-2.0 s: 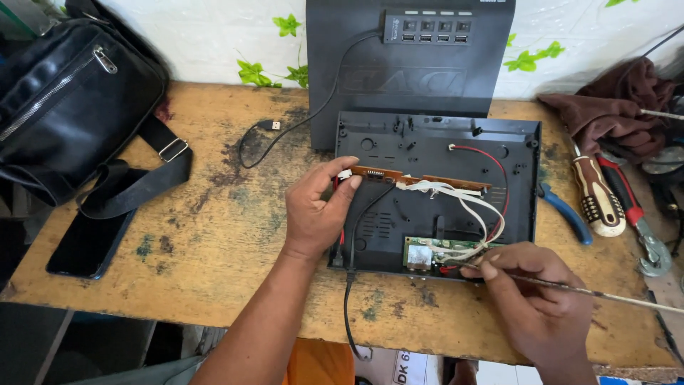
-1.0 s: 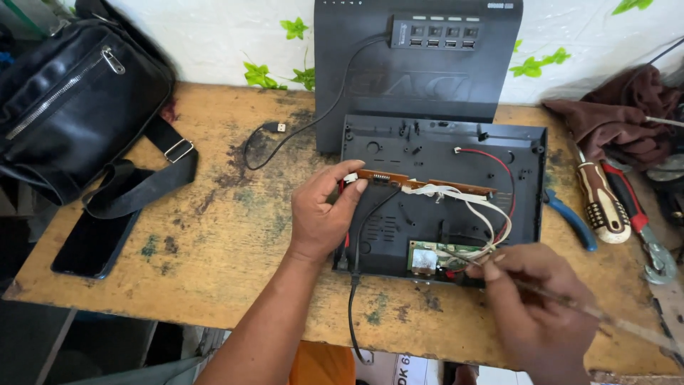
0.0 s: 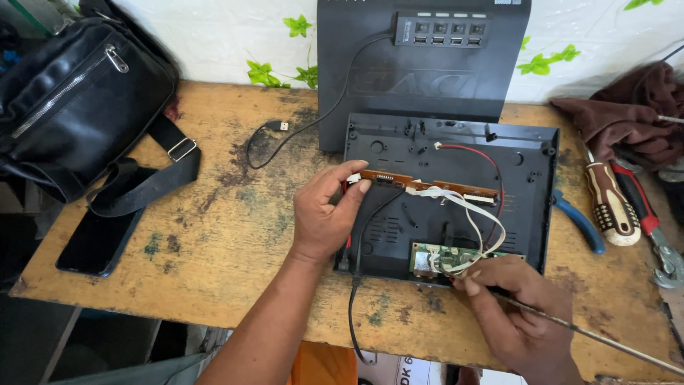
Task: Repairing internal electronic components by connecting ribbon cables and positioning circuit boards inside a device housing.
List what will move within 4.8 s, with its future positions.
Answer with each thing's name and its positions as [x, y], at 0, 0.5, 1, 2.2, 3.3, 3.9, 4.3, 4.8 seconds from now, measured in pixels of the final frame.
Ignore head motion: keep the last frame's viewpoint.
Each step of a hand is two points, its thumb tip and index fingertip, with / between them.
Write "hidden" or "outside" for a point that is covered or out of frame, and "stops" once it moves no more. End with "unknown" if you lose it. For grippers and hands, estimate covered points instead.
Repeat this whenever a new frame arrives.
thin metal rod: [561, 322] [565, 324] [568, 309] [517, 315] [524, 319] [588, 310] [576, 324] [568, 328]
right hand: [470, 282]/[470, 280] [470, 284]/[469, 284] [489, 265]/[491, 268] [491, 280]/[490, 283] [494, 286]/[494, 290] [565, 283]/[577, 283] [557, 302]/[566, 297] [548, 302]/[555, 297]

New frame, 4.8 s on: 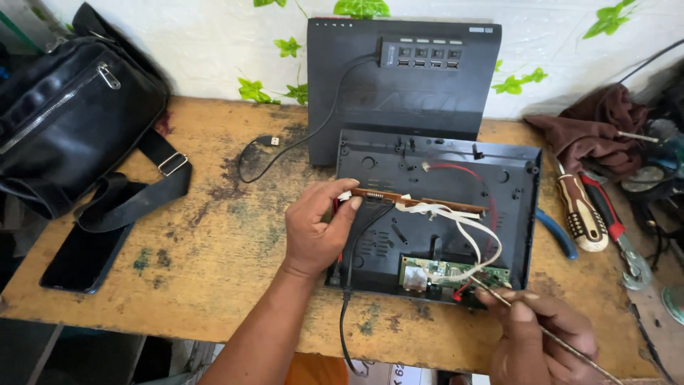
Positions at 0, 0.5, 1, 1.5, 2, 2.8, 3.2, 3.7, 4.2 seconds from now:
long brown circuit board: [415, 201] [415, 201] [418, 205] [416, 203] [416, 206] [416, 207] [415, 207] [414, 207] [407, 220]
thin metal rod: [545, 330] [507, 333] [471, 344] [479, 328] [505, 333] [456, 307] [462, 309] stops
right hand: [526, 306]/[532, 301] [488, 314]/[489, 309] [452, 327]/[451, 318] [497, 353]/[493, 331] [477, 306]/[467, 307] [458, 329]/[457, 311] [466, 331]/[465, 315] [431, 318]/[440, 315] [441, 318]/[448, 314]

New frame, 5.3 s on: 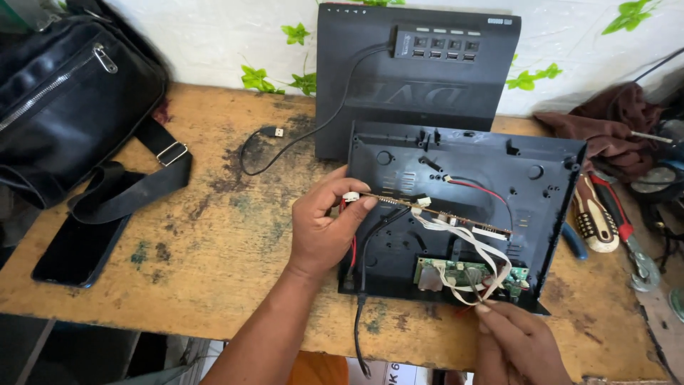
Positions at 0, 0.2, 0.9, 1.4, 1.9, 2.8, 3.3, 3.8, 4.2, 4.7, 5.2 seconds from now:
thin metal rod: [477, 296] [478, 295] [475, 296] [470, 295] [474, 295] [472, 294] [468, 294] [469, 295] [469, 294] [479, 298] [491, 299]
right hand: [485, 326]/[477, 305] [487, 318]/[481, 308] [485, 339]/[472, 312] [476, 329]/[474, 301] [482, 332]/[475, 307] [475, 330]/[473, 301] [471, 315]/[466, 299] [472, 318]/[466, 302] [471, 334]/[467, 300] [484, 325]/[479, 304] [495, 316]/[486, 304]

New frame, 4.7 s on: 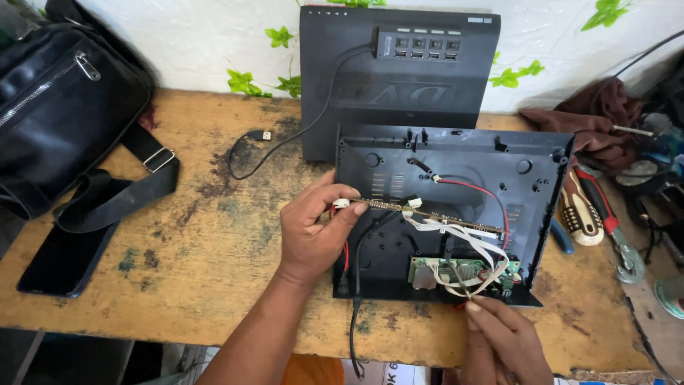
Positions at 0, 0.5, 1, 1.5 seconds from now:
thin metal rod: [468, 295] [479, 296] [476, 289] [479, 282]
right hand: [473, 321]/[468, 301] [483, 313]/[474, 301] [480, 303]/[471, 291] [483, 296]/[481, 285]

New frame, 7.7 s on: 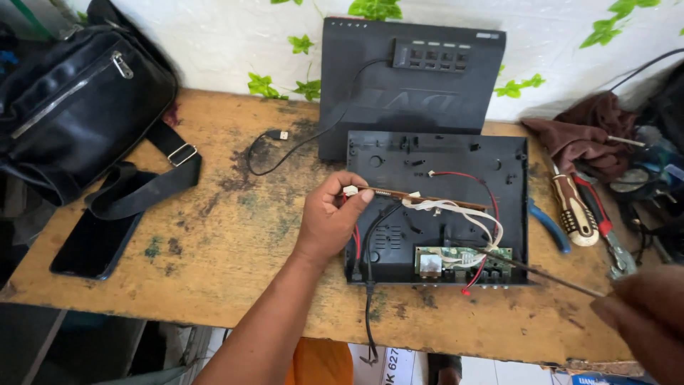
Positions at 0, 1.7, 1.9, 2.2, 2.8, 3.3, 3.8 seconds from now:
thin metal rod: [545, 275] hidden [497, 232] [414, 226] [412, 208] [562, 239] [539, 244]

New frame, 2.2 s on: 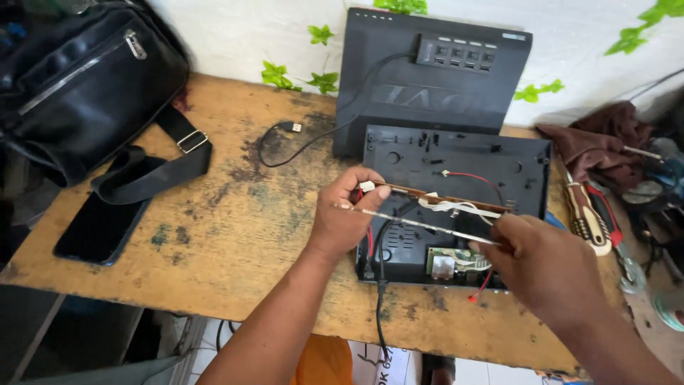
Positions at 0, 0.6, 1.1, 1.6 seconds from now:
thin metal rod: [427, 227] [426, 208] [574, 248] [551, 251]
right hand: [481, 247]/[505, 254] [475, 240]/[496, 247] [581, 283]/[581, 260] [557, 268]/[560, 261]

